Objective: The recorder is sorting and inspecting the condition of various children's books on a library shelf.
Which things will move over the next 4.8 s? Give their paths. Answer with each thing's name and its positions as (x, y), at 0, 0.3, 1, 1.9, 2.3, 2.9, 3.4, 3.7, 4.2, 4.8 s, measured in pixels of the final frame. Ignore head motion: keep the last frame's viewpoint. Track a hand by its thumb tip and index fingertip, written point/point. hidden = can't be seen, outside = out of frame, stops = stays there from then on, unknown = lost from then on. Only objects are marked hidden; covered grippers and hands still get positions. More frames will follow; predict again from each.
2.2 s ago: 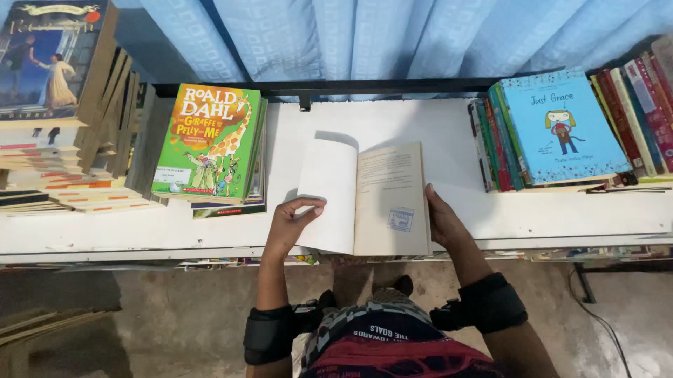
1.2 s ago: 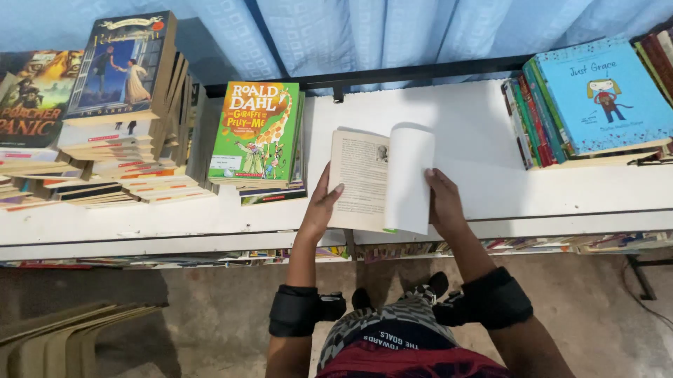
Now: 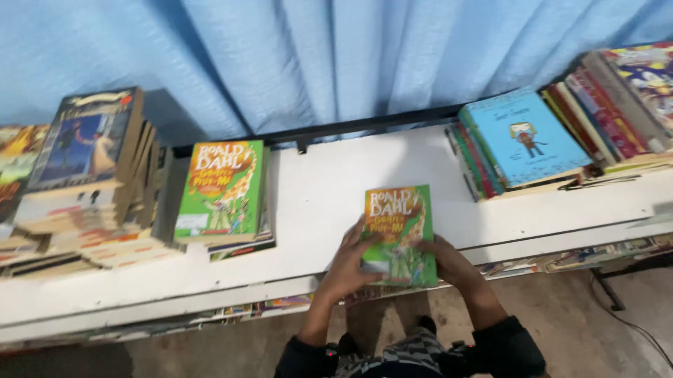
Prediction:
green Roald Dahl paperback: (400, 235) (448, 212) (509, 144) (501, 130) stops
green Roald Dahl paperback: (221, 190) (221, 190) (221, 190) (221, 190) (241, 188) (342, 209) (342, 231) (345, 227) (334, 223) (335, 223)
left hand: (381, 278)/(381, 235) (434, 277)/(417, 198) (532, 186)/(493, 141) (281, 203)/(244, 190) (269, 219)/(254, 206) (349, 261)/(333, 227) (346, 269)/(326, 216) (337, 257)/(321, 215) (288, 240)/(298, 226) (290, 241)/(296, 230)
right hand: (425, 233)/(407, 229) (468, 229)/(458, 205) (533, 168)/(551, 144) unknown

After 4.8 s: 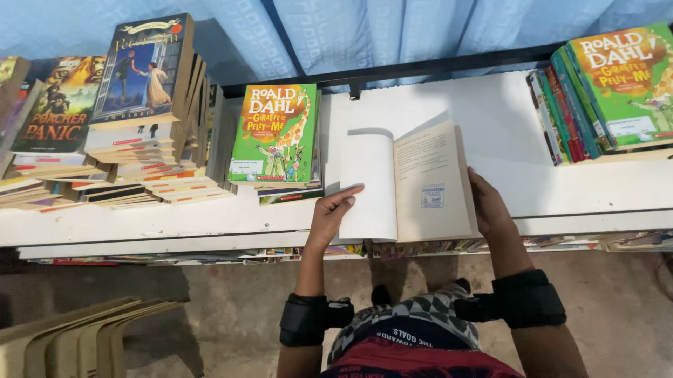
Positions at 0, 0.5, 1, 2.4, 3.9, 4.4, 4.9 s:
green Roald Dahl paperback: (400, 185) (363, 184) (392, 189) (518, 161) (617, 88) stops
green Roald Dahl paperback: (273, 133) (273, 133) (273, 133) (273, 133) (273, 133) (281, 143) (404, 190)
left hand: (352, 200)/(359, 189) (323, 189)/(330, 178) (339, 194)/(342, 177) (517, 234)/(506, 167) (442, 180)/(423, 149) (307, 184)/(292, 161) (421, 235)/(410, 207)
right hand: (471, 170)/(451, 170) (403, 166)/(391, 159) (452, 177)/(443, 170) (575, 183)/(576, 153) outside (499, 182)/(500, 167) (442, 185)/(403, 180)

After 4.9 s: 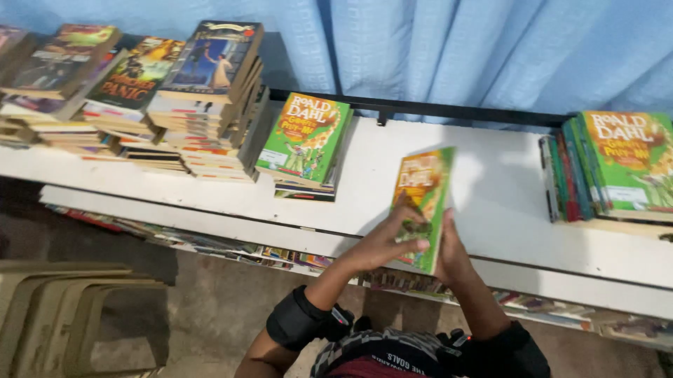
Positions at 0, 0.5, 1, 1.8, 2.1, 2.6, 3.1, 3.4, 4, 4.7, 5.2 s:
green Roald Dahl paperback: (421, 208) (420, 209) (411, 204) (415, 198) (414, 198) (382, 188) (409, 196) stops
left hand: (428, 247)/(423, 222) (402, 222)/(402, 201) (369, 209)/(375, 204) (366, 209)/(371, 204) (367, 209)/(371, 204) (352, 194)/(359, 185) stops
right hand: (457, 210)/(421, 201) (441, 212)/(424, 209) (466, 216)/(462, 203) (473, 211)/(468, 196) (472, 209)/(466, 196) (415, 185)/(407, 181) (455, 206)/(451, 202) (457, 205)/(452, 198) (455, 203)/(447, 194) stops

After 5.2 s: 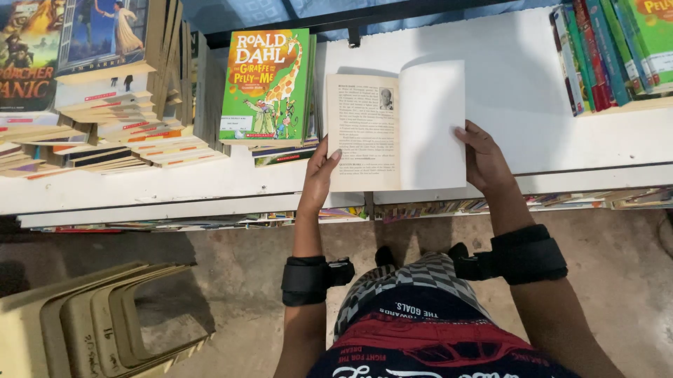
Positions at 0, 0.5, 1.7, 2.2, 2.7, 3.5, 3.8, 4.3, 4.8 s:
green Roald Dahl paperback: (396, 130) (396, 130) (397, 130) (437, 121) (551, 92) outside outside stops
green Roald Dahl paperback: (265, 86) (265, 86) (265, 86) (265, 86) (265, 86) (265, 86) (265, 86) (261, 88) (470, 103)
left hand: (340, 154)/(338, 130) (340, 154)/(338, 131) (340, 154)/(338, 132) (420, 194)/(426, 158) (518, 192)/(532, 140) (647, 124)/(654, 67) (652, 123)/(658, 60) (319, 114)/(280, 91) (442, 164)/(444, 133)
right hand: (458, 129)/(444, 118) (457, 129)/(446, 120) (458, 130)/(447, 120) (494, 130)/(449, 125) (590, 153)/(603, 114) outside outside outside (461, 139)/(435, 123)

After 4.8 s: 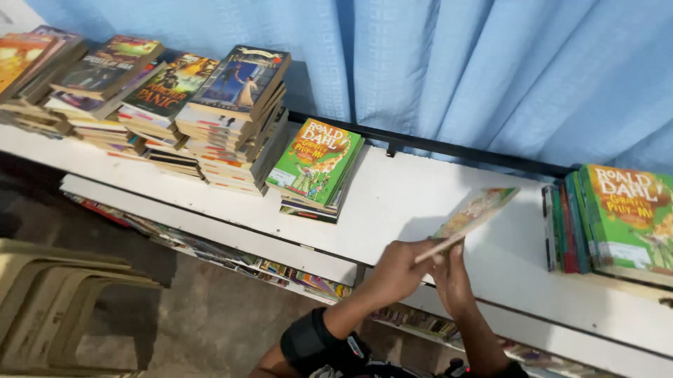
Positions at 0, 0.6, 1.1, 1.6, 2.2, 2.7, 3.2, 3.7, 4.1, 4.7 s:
green Roald Dahl paperback: (469, 222) (465, 234) (443, 221) (469, 225) (454, 222) stops
left hand: (433, 254)/(441, 232) (438, 256)/(447, 241) (390, 218)/(400, 220) (439, 232)/(441, 235) (389, 216)/(398, 214) (384, 215)/(394, 214) stops
right hand: (456, 247)/(441, 230) (459, 255)/(446, 235) (487, 251)/(466, 240) (511, 255)/(469, 236) (494, 259)/(490, 241) (493, 259)/(485, 240) stops

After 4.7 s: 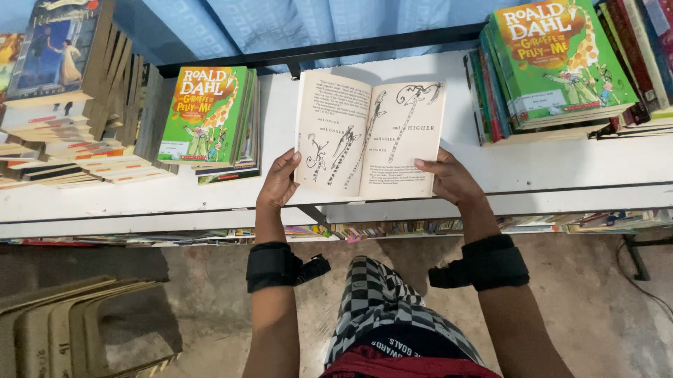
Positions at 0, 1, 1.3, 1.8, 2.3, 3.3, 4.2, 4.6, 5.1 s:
green Roald Dahl paperback: (368, 135) (412, 139) (476, 106) (558, 61) stops
green Roald Dahl paperback: (203, 114) (203, 114) (203, 114) (203, 114) (203, 114) (406, 152) (384, 155) stops
left hand: (299, 154)/(310, 148) (273, 142)/(298, 135) (280, 145)/(300, 137) (279, 143)/(297, 136) (280, 148)/(282, 136) (410, 210)/(395, 170) (329, 173)/(334, 159) stops
right hand: (416, 162)/(408, 143) (443, 148)/(426, 137) (526, 111)/(544, 61) (601, 68)/(615, 40) (617, 62)/(627, 32) (420, 171)/(395, 159) (434, 154)/(421, 155) (435, 153)/(424, 154) (447, 154)/(433, 155)

